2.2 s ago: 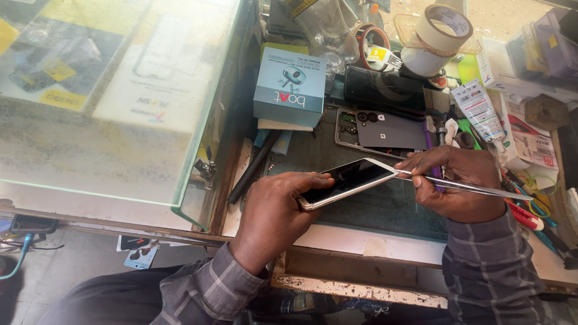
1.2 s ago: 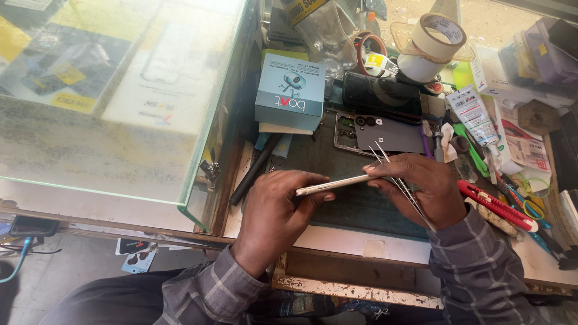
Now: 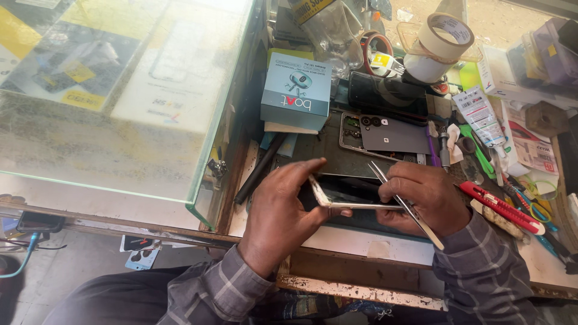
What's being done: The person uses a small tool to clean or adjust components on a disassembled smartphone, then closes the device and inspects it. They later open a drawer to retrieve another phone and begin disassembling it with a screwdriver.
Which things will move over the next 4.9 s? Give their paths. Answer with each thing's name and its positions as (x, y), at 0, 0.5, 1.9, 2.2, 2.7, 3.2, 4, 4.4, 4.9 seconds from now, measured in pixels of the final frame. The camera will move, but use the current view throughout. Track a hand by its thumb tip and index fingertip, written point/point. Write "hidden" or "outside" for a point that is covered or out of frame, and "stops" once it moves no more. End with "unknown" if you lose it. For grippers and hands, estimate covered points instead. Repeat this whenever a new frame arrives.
white-framed smartphone: (354, 192) (356, 193) (359, 212) (370, 203) (372, 210) (362, 204) (359, 198) stops
metal tweezers: (406, 205) (402, 204) (364, 170) (368, 167) stops
worn wooden drawer with phones inside: hidden hidden outside outside (565, 293) (567, 301) outside stops
left hand: (341, 215)/(322, 162) (353, 222)/(321, 159) (353, 242)/(349, 180) (349, 230)/(342, 176) (350, 237)/(349, 179) (341, 229)/(336, 177) (340, 223)/(345, 173) (336, 224)/(339, 173) (335, 227)/(336, 175)
right hand: (379, 211)/(386, 198) (378, 216)/(382, 196) (356, 241)/(351, 167) (467, 252)/(480, 239) outside outside outside outside outside

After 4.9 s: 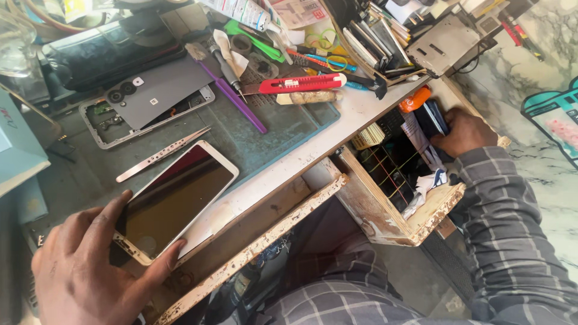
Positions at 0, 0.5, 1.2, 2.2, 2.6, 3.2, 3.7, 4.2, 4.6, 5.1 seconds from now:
white-framed smartphone: (173, 200) (176, 201) (176, 201) (172, 201) (162, 203) (126, 206) (277, 262) (449, 142) (440, 146) (453, 140)
black feature phone: hidden hidden hidden (426, 119) (409, 129) (237, 155) (245, 162) stops
left hand: (173, 247)/(123, 197) (173, 248)/(125, 196) (173, 245)/(124, 197) (170, 243)/(120, 197) (168, 244)/(112, 198) (141, 248)/(66, 204) (264, 301)/(243, 221) (218, 235)/(194, 206) (222, 237)/(203, 208) (219, 236)/(200, 207)
right hand: (431, 141)/(446, 120) (419, 147)/(426, 134) (396, 125)/(402, 109) (443, 109)/(439, 104) (431, 126)/(434, 110) (279, 171)/(245, 159) (294, 283)/(265, 217) (443, 163)/(461, 132) (425, 156)/(448, 123) (468, 193)/(447, 181)

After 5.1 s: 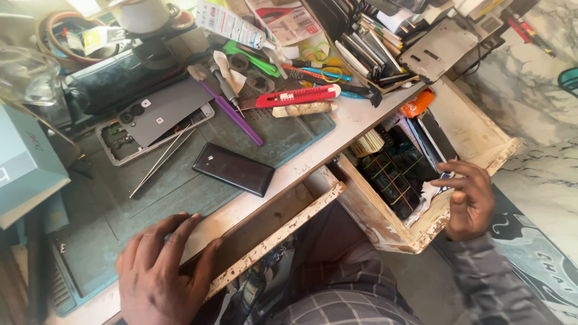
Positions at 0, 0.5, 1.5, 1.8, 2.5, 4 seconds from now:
worn wooden drawer with phones inside: (418, 164) (390, 150) (376, 141) stops
black feature phone: (234, 169) (234, 169) (216, 183) (156, 207) (133, 186) (153, 224)
black phone back cover: (234, 169) (234, 169) (216, 183) (156, 207) (135, 185) (155, 223)
left hand: (214, 242)/(195, 216) (217, 241)/(189, 215) (201, 240)/(174, 219) (176, 218)/(148, 193) (167, 201)/(115, 172) (122, 223)/(158, 193)
right hand: (456, 190)/(438, 180) (422, 145)/(413, 110) (217, 211)/(205, 161) (189, 241)/(163, 194) (179, 210)/(143, 178) (203, 200)/(181, 173)

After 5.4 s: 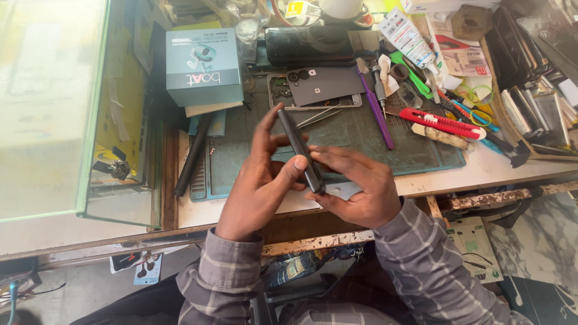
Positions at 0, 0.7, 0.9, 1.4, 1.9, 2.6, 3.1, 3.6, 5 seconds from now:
black feature phone: (301, 150) (301, 152) (302, 153) (297, 156) (284, 156) (284, 152) (289, 161) (301, 168) (286, 161)
black phone back cover: (303, 150) (304, 152) (304, 153) (300, 154) (315, 133) (361, 142) (351, 141) stops
black phone battery: hidden hidden hidden hidden (293, 165) (293, 161) (295, 172) (306, 183) (353, 144)
left hand: (300, 157)/(277, 107) (314, 159)/(274, 112) (317, 162)/(273, 112) (315, 167)/(273, 114) (293, 168)/(267, 102) (279, 168)/(273, 107) (279, 172)/(272, 106) (298, 175)/(292, 114) (270, 164)/(280, 119)
right hand: (310, 197)/(313, 153) (322, 192)/(313, 148) (323, 192)/(313, 150) (326, 191)/(310, 151) (342, 164)/(331, 131) (403, 151)/(378, 135) (325, 193)/(332, 156) (302, 214)/(308, 171) (348, 156)/(349, 143)

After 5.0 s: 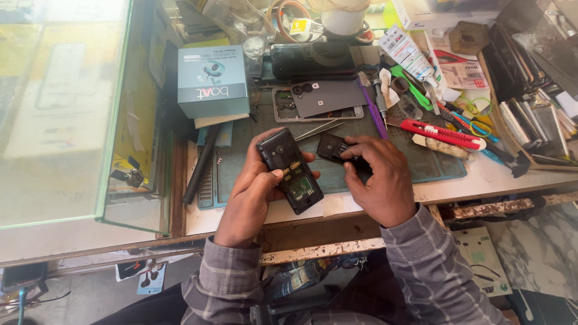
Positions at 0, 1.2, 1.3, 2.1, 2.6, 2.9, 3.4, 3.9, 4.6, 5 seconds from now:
black feature phone: (290, 171) (287, 167) (286, 167) (289, 161) (292, 161) (301, 167) (308, 180) (300, 179) (304, 176) (311, 177)
small grey screwdriver: (380, 99) (380, 99) (380, 99) (380, 99) (380, 99) (380, 99) (380, 99) (382, 101) (416, 82) (399, 87)
left hand: (275, 174)/(284, 131) (272, 169)/(270, 129) (272, 170)/(270, 130) (280, 178)/(265, 117) (291, 177)/(267, 117) (306, 184)/(284, 129) (310, 197)/(284, 161) (289, 193)/(280, 157) (285, 194)/(285, 157) (297, 195)/(288, 152)
right hand: (349, 166)/(350, 153) (362, 165)/(355, 163) (361, 166)/(355, 163) (363, 163)/(355, 164) (451, 143)/(451, 138) (480, 134)/(482, 122) (377, 113)/(377, 103) (380, 110)/(388, 97) (407, 96)/(413, 85) (384, 98)/(412, 75)

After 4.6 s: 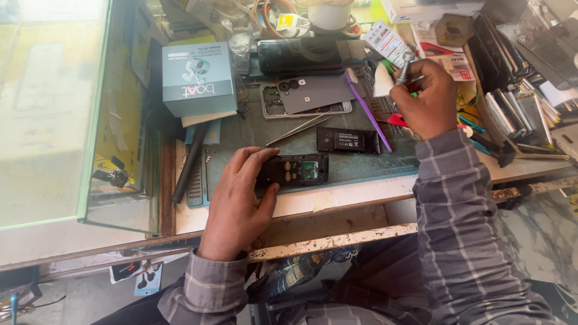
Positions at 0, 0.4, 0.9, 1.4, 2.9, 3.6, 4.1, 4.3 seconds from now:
small grey screwdriver: (404, 72) (385, 76) (321, 129) (320, 128) (317, 123) stops
left hand: (275, 189)/(273, 151) (287, 190)/(277, 146) stops
right hand: (396, 87)/(401, 76) (372, 89)/(399, 65) (319, 148)/(323, 105) (319, 147)/(322, 108) (314, 145)/(310, 107) (322, 135)/(313, 99) stops

